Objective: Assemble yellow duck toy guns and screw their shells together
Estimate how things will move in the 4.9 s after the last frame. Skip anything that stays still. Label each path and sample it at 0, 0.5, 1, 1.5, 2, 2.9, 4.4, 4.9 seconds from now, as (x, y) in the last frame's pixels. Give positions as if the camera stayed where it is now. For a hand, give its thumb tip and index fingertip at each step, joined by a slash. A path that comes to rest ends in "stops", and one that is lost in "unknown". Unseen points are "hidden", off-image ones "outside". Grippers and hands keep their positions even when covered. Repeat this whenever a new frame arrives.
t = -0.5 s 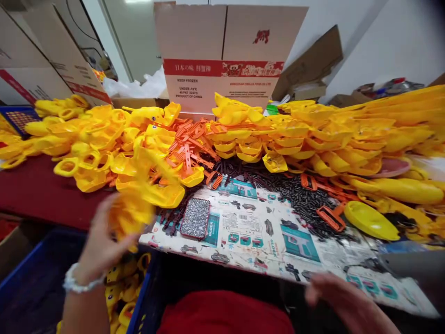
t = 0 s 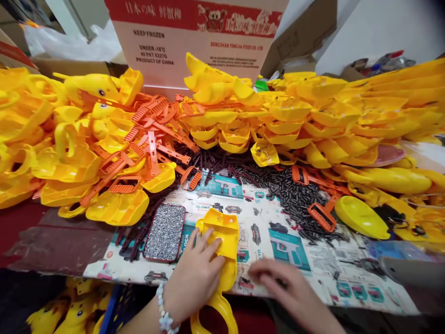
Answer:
yellow duck shell half with ring handle: (221, 258) (227, 249) (226, 247) (224, 247) (227, 245) (227, 249) hidden (219, 260)
small dark brown link piece: hidden (232, 170) (224, 217) (217, 222) stops
small dark brown link piece: hidden hidden hidden hidden (236, 182) (231, 223) stops
orange trigger lever: hidden hidden hidden hidden hidden hidden (36, 256) (252, 268)
left hand: (217, 267)/(224, 264) (247, 283)/(246, 251) (248, 278)/(245, 250) (248, 277)/(244, 249) (250, 281)/(246, 250) (248, 278)/(246, 250) (28, 266)/outside (208, 248)/(219, 234)
right hand: (259, 272)/(251, 278) (235, 176)/(234, 171) (221, 214)/(223, 217) (215, 219)/(224, 228) (235, 188)/(238, 186) (242, 223)/(239, 230) unknown

